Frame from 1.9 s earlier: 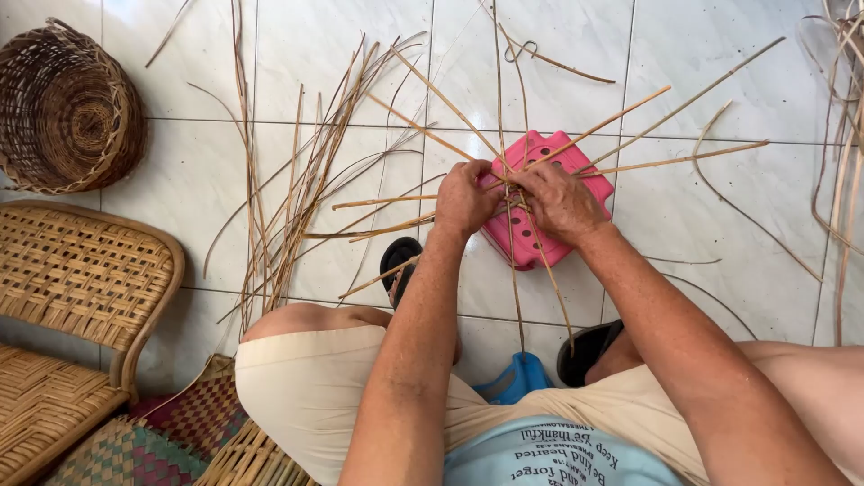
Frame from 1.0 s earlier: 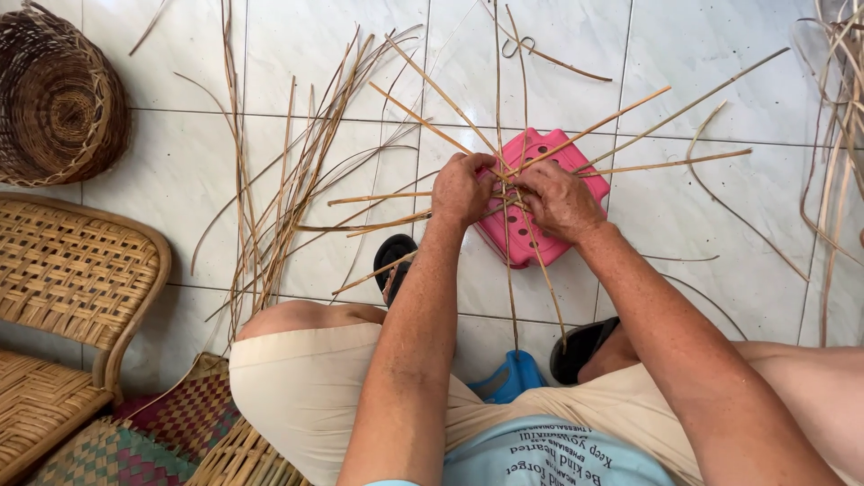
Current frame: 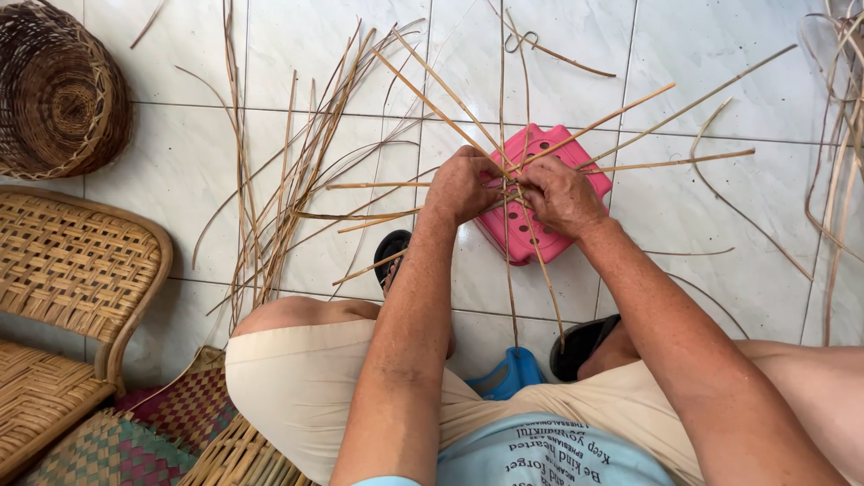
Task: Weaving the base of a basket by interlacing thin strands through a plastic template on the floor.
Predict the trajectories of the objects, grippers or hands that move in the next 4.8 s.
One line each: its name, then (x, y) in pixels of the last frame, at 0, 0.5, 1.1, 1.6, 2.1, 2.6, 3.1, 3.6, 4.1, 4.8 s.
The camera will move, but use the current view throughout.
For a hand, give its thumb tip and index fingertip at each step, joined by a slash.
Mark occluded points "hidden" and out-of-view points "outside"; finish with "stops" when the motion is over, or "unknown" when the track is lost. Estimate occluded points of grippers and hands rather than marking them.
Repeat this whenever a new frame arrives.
left hand: (501, 195)/(500, 176) (503, 198)/(500, 179) (509, 200)/(502, 179) (503, 196)/(501, 180) (503, 194)/(499, 189) (506, 192)/(505, 192) (495, 176)/(494, 177) (499, 179)/(497, 175) (495, 178)/(497, 160) (497, 172)/(507, 164)
right hand: (525, 196)/(520, 185) (526, 194)/(522, 187) (526, 194)/(522, 186) (507, 203)/(519, 183) (507, 201)/(521, 185) (510, 200)/(522, 186) (510, 201)/(521, 184) (508, 201)/(520, 184) (508, 202)/(517, 173) (510, 201)/(517, 151)

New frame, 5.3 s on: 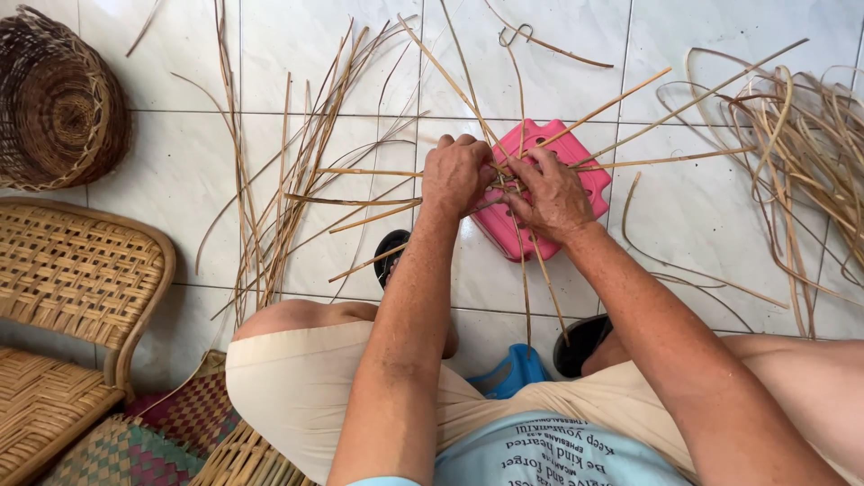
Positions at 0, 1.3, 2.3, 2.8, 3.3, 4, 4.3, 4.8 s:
left hand: (492, 175)/(487, 165) (478, 165)/(476, 165) (488, 163)/(486, 154) (497, 154)/(494, 150) (490, 166)/(488, 170) (495, 174)/(496, 175) stops

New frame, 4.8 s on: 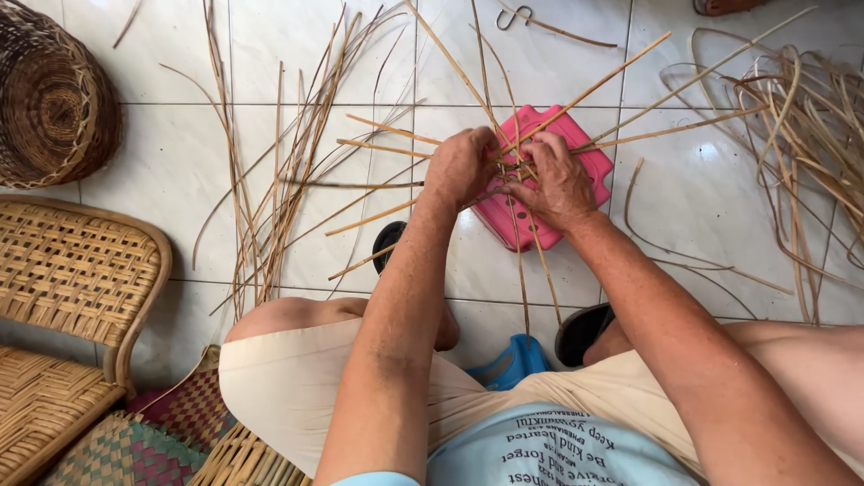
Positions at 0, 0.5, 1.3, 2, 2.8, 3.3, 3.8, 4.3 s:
star-shaped basket base of crossed rattan spokes: (512, 167) (513, 165) (513, 165) (510, 163) (509, 165) (507, 163) (529, 166) (538, 167)
left hand: (493, 168)/(495, 150) (496, 153)/(522, 143) (494, 175)/(507, 151) (485, 164)/(491, 145) (483, 176)/(491, 164) (481, 154)/(488, 154) (426, 145)/(432, 135) (344, 150)/(329, 122)
right hand: (506, 190)/(521, 148) (508, 188)/(519, 160) (503, 191)/(523, 144) (502, 187)/(524, 154) (557, 199)/(554, 176) (546, 197)/(529, 178) (532, 196)/(526, 167) (558, 171)/(541, 157)

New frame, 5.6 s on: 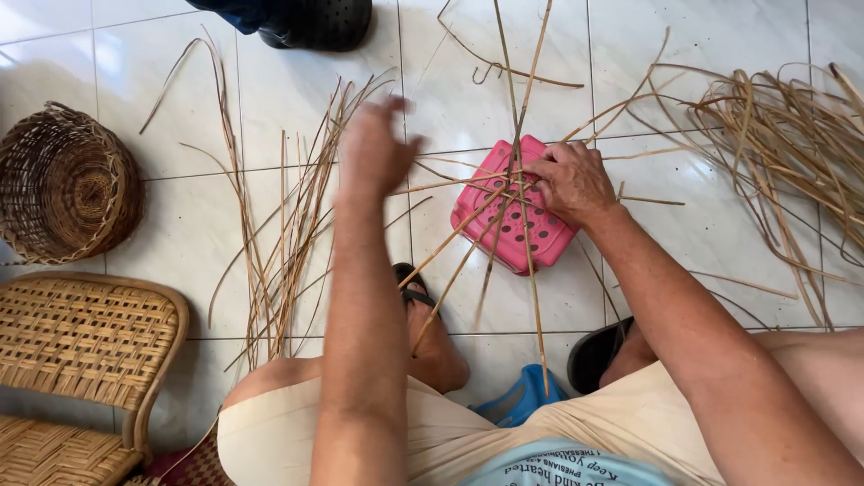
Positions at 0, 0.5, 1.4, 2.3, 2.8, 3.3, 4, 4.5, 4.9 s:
left hand: (418, 139)/(405, 104) (495, 199)/(495, 181) (494, 201)/(501, 172) (505, 200)/(512, 175) (507, 197)/(507, 185) (505, 194)/(507, 186) (503, 188)/(506, 169) (504, 193)/(506, 172) (502, 203)/(508, 164)
right hand: (540, 186)/(528, 172) (540, 190)/(540, 179) (527, 198)/(524, 160) (528, 193)/(526, 174) (518, 197)/(525, 176) (521, 194)/(527, 174) (525, 193)/(525, 177) (521, 192)/(509, 166) (520, 193)/(523, 156)

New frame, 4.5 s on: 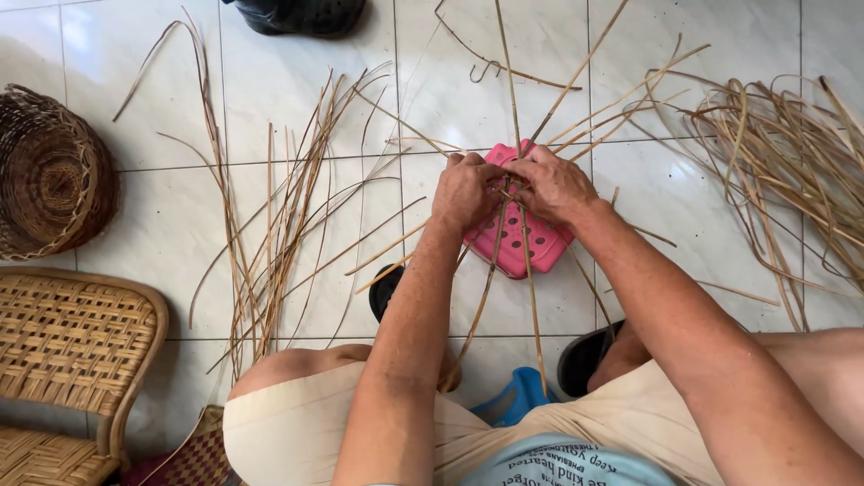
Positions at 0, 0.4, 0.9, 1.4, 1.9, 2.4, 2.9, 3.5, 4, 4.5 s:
left hand: (499, 198)/(502, 176) (497, 207)/(504, 168) (517, 214)/(507, 173) (504, 204)/(494, 165) (494, 209)/(479, 183) (532, 258)/(505, 214) (522, 251)/(499, 201) (502, 237)/(496, 192) (487, 229)/(491, 205) (484, 209)/(494, 186)
right hand: (517, 198)/(506, 171) (515, 199)/(520, 160) (517, 198)/(513, 159) (518, 198)/(514, 159) (516, 196)/(515, 158) (513, 189)/(517, 154) (543, 176)/(543, 158) (540, 189)/(541, 178) (533, 196)/(531, 186) (518, 216)/(525, 202)

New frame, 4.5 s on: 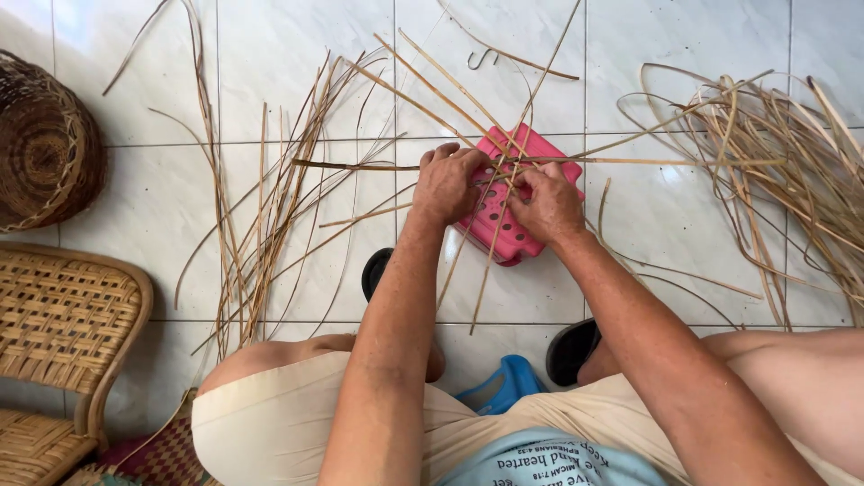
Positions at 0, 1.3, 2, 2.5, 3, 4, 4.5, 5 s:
thin rattan strand: hidden hidden hidden hidden hidden (231, 220) (179, 201) (34, 185)
left hand: (476, 192)/(487, 169) (493, 173)/(501, 162) (497, 161)/(512, 153) (503, 157)/(515, 157) (344, 98)/(343, 109) (232, 212)/(241, 210) (180, 196)/(181, 197) outside
right hand: (510, 200)/(517, 186) (523, 175)/(520, 161) (528, 174)/(529, 147) (530, 174)/(517, 154) (526, 180)/(510, 161) (546, 182)/(518, 162) (543, 183)/(517, 161) (543, 191)/(518, 171)

